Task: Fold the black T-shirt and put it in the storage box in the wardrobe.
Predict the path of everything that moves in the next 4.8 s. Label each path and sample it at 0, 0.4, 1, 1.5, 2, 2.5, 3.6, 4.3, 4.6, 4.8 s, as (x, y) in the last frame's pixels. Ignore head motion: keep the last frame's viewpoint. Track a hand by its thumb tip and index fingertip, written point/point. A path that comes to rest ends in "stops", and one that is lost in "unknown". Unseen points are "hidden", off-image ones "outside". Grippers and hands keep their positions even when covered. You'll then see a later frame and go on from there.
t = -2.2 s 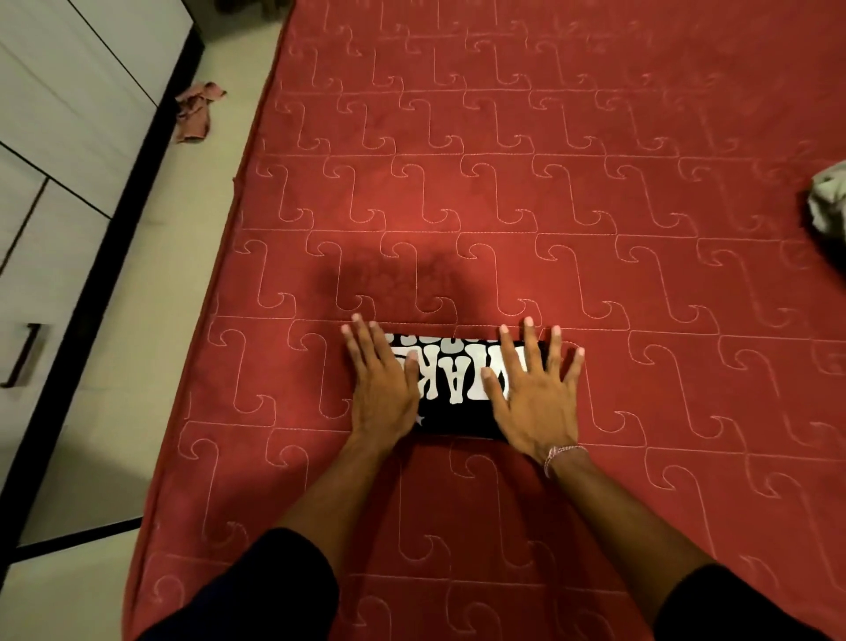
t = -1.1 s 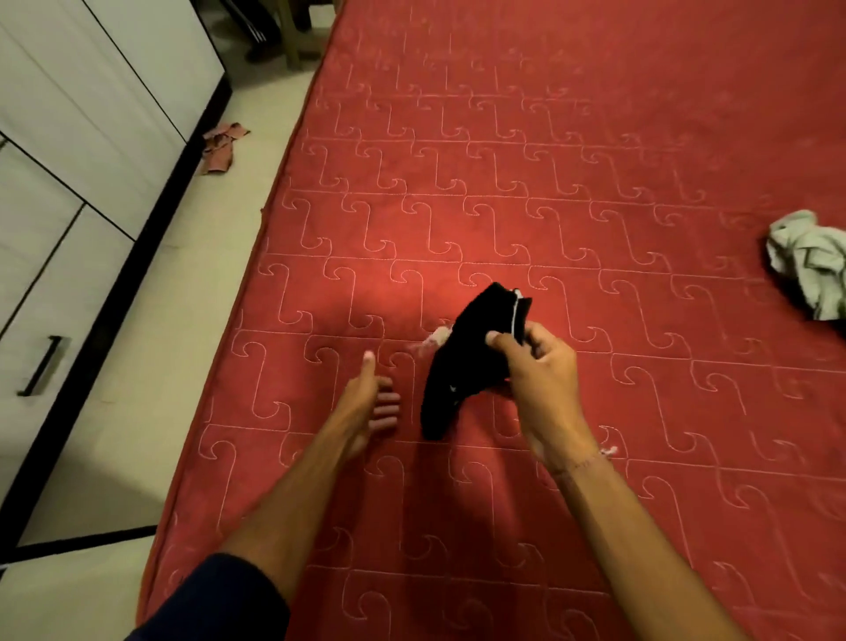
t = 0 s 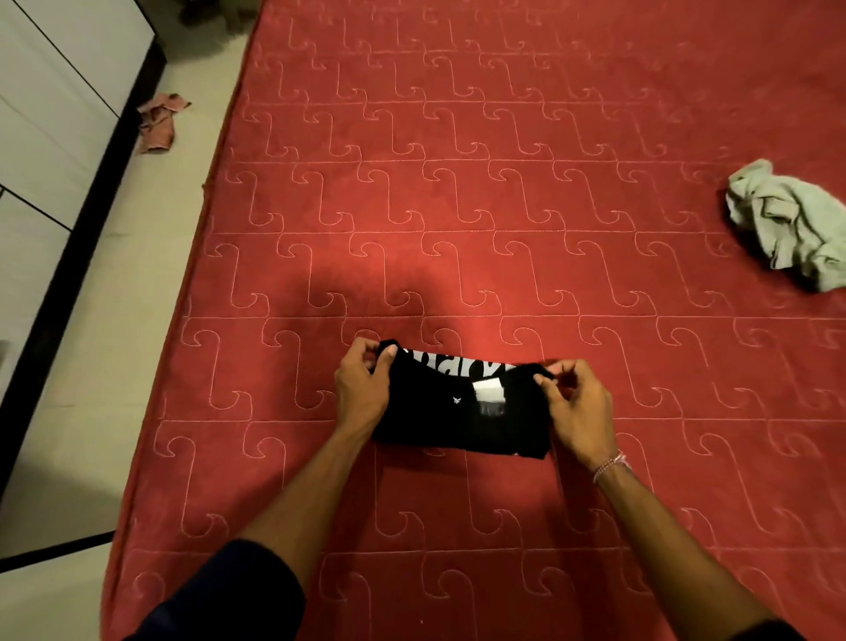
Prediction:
black T-shirt with white print: (463, 404) (464, 402) (457, 401) (374, 396) outside hidden hidden hidden hidden hidden
left hand: (389, 347)/(386, 353) (389, 344)/(371, 354) (381, 341)/(371, 367) (247, 368)/(275, 368) unknown
right hand: (538, 379)/(548, 377) (539, 369)/(556, 370) (522, 365)/(518, 383) (468, 311)/(473, 368) outside unknown

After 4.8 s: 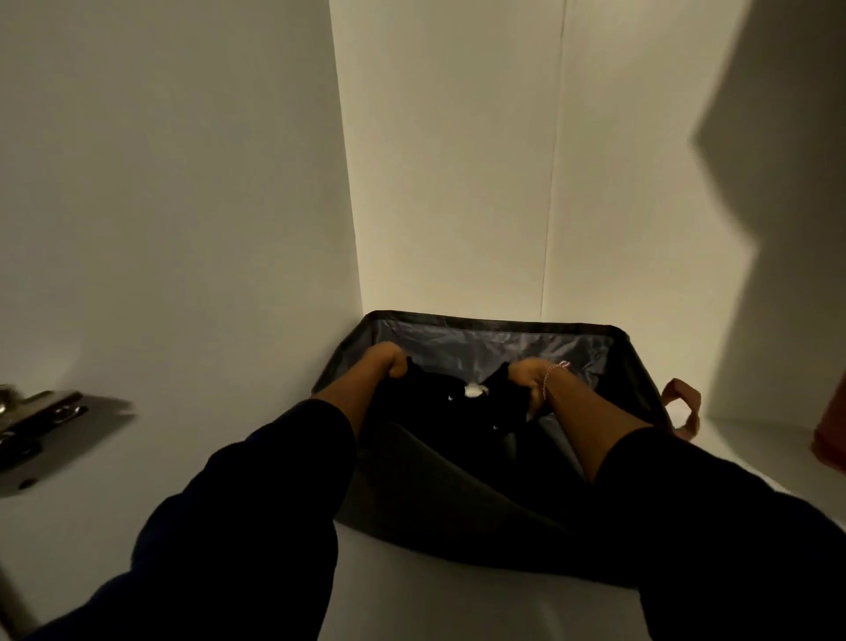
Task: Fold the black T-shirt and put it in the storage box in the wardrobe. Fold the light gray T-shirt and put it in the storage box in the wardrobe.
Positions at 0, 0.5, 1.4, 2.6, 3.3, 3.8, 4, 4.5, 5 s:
black T-shirt with white print: (457, 413) (439, 426) (437, 426) hidden hidden hidden hidden hidden hidden
dark gray fabric storage box: (489, 456) (489, 456) (489, 456) (509, 483) (479, 512) (442, 610) (442, 610) hidden hidden

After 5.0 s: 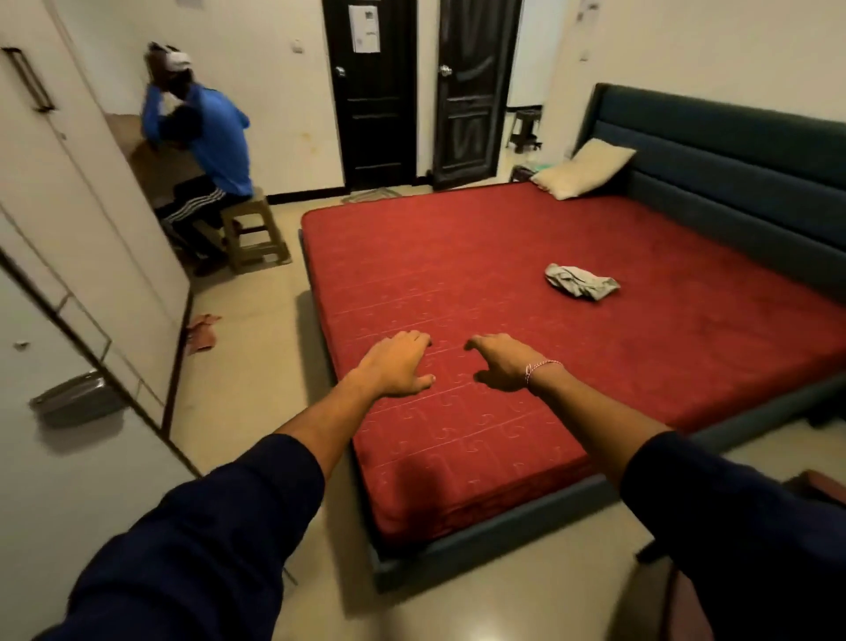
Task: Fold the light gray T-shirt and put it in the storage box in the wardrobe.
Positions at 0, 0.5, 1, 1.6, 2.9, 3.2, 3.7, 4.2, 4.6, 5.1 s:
light gray buttoned T-shirt: (580, 282) (580, 282) (580, 282) (580, 282) (599, 261) (593, 245) (581, 243) (543, 219) (556, 215) (534, 212)
left hand: (436, 377)/(428, 343) (563, 320)/(557, 298) (611, 277)/(606, 261) (618, 274)/(609, 265) (599, 237)/(602, 239) (601, 219)/(594, 208) (579, 148)/(576, 167) (586, 96)/(573, 107) (525, 153)/(526, 157) (514, 105)/(499, 127)
right hand: (476, 377)/(467, 345) (607, 327)/(605, 303) (642, 293)/(641, 276) (640, 279)/(636, 273) (602, 256)/(595, 248) (605, 207)/(604, 212) (609, 149)/(595, 139) (594, 105)/(585, 100) (592, 73)/(580, 79) (594, 73)/(599, 81)

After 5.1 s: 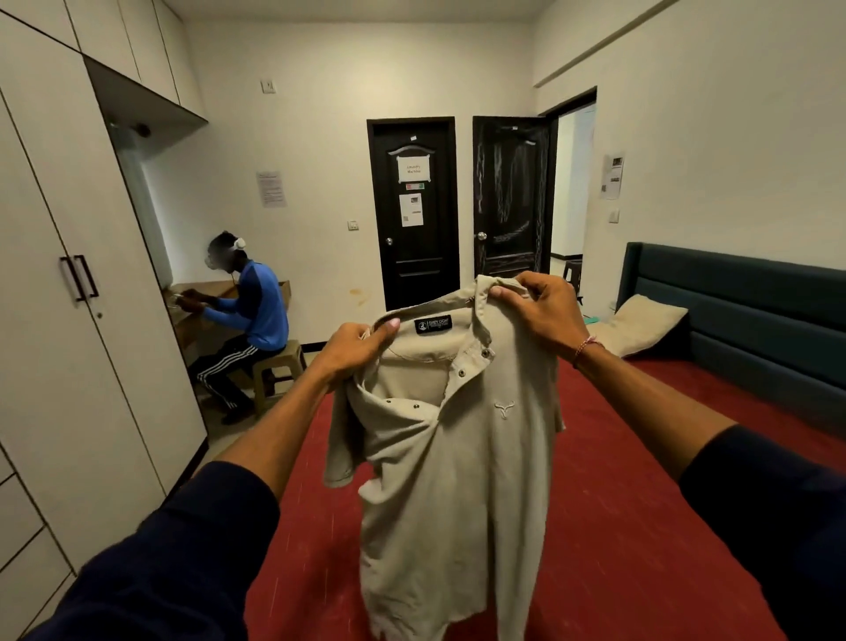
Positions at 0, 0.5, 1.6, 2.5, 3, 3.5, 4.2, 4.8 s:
light gray buttoned T-shirt: (449, 456) (445, 469) (447, 501) (436, 609) (435, 620) (440, 625) stops
left hand: (396, 326)/(378, 352) (355, 322)/(353, 339) (372, 353)/(352, 394) (416, 566)/(416, 564) (421, 571)/(422, 561) (425, 568)/(421, 580) (429, 558)/(426, 572) (426, 564)/(426, 571)
right hand: (493, 290)/(504, 299) (501, 299)/(506, 299) (477, 356)/(502, 371) (422, 566)/(435, 571) (429, 575)/(435, 573) (437, 572)/(439, 572) (434, 570)/(436, 567) (436, 569)/(435, 566)

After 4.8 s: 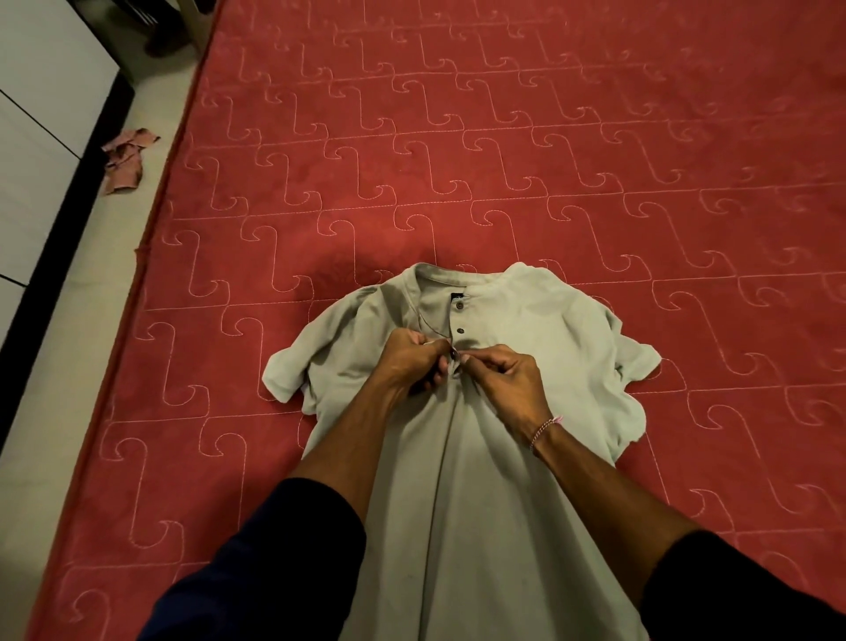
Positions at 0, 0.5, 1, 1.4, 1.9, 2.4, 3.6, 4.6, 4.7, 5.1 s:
light gray buttoned T-shirt: (465, 452) (463, 454) (461, 450) (452, 442) (456, 436) (463, 440) stops
left hand: (446, 347)/(445, 367) (443, 345)/(444, 367) (441, 345)/(442, 363) (445, 319)/(441, 305) (445, 317)/(436, 304) (460, 310)/(441, 330) (459, 313)/(440, 330) (459, 315)/(441, 335) (453, 319)/(445, 334) (452, 316)/(444, 332)
right hand: (464, 359)/(462, 352) (445, 368)/(450, 372) (460, 344)/(460, 350) (446, 329)/(477, 336) (457, 320)/(474, 323) (473, 331)/(474, 333) (468, 322)/(467, 321) (463, 325)/(459, 342) stops

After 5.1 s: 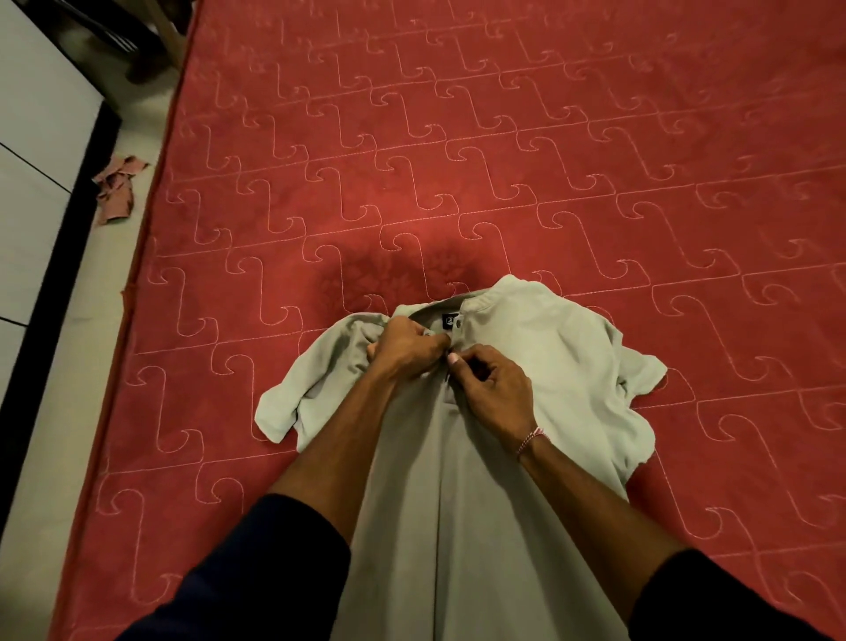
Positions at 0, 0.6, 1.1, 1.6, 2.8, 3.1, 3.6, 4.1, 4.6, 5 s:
light gray buttoned T-shirt: (465, 465) (463, 457) (467, 458) (465, 458) (467, 458) (482, 464) (510, 517) (694, 292) hidden hidden
left hand: (446, 340)/(438, 359) (432, 318)/(432, 325) (446, 319)/(449, 318) (448, 330)/(450, 325) (432, 305)/(428, 295) (519, 328)/(508, 345) (511, 302)/(530, 320) unknown
right hand: (454, 351)/(452, 362) (469, 326)/(464, 310) (474, 333)/(465, 323) (464, 333)/(465, 324) (491, 317)/(519, 272) (529, 327)/(544, 331) (601, 371)/(546, 324) (800, 12)/outside unknown

